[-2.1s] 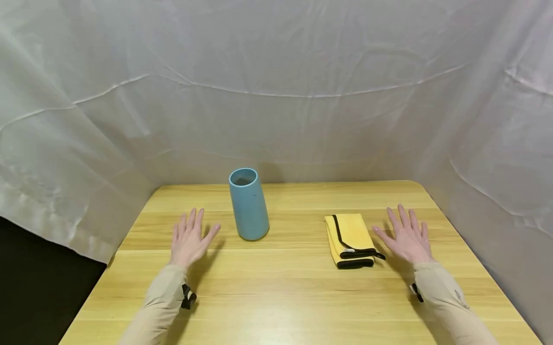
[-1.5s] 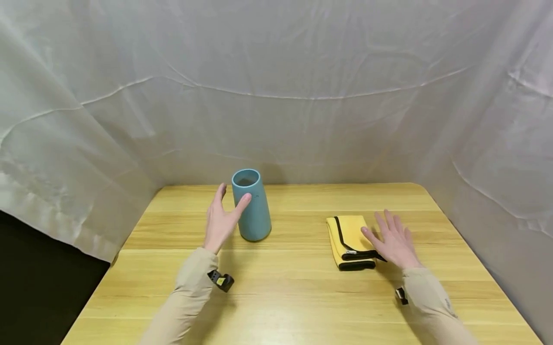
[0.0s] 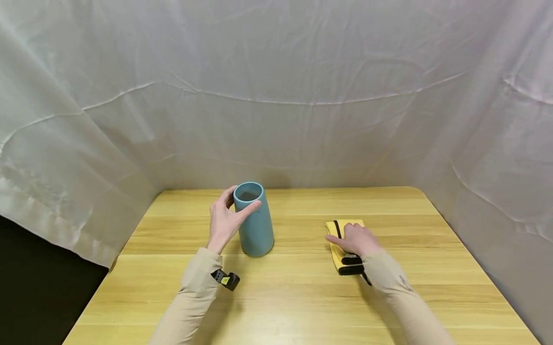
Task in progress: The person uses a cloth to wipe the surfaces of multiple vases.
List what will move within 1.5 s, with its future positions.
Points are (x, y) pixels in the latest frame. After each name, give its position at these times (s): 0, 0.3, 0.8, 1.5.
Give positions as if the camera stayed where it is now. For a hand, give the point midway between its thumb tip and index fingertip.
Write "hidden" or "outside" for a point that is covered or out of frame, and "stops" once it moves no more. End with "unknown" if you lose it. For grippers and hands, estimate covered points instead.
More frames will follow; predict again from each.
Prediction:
right hand: (338, 240) (334, 243) (344, 243) (349, 233)

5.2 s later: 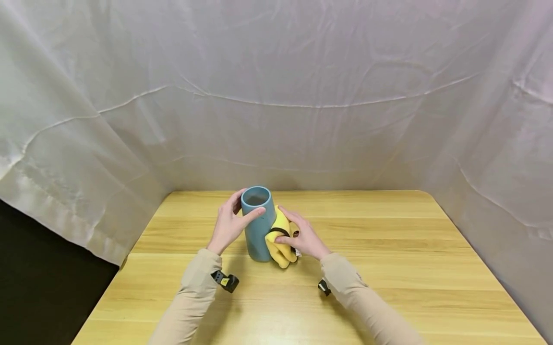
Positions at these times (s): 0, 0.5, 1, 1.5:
yellow cloth with black trim: (282, 239) (282, 238) (279, 224) (278, 219)
right hand: (278, 223) (279, 223) (277, 207) (274, 202)

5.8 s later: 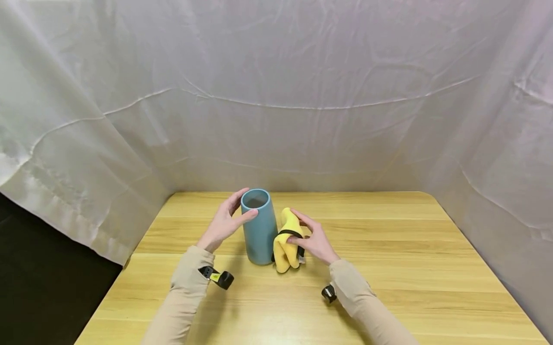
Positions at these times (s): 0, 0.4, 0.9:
yellow cloth with black trim: (289, 241) (289, 236) (279, 219)
right hand: (289, 224) (290, 218) (277, 199)

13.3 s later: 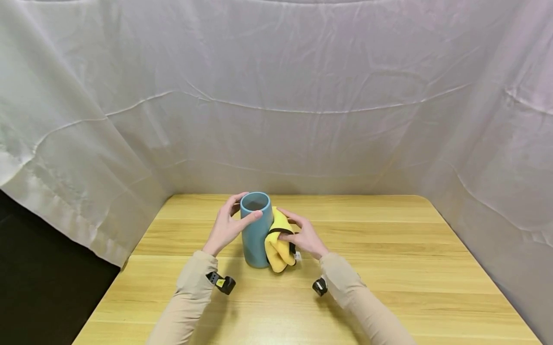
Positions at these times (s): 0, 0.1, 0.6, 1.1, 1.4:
yellow cloth with black trim: (281, 241) (280, 237) (278, 222) (282, 246) (282, 246)
right hand: (278, 222) (277, 218) (274, 203) (279, 228) (280, 229)

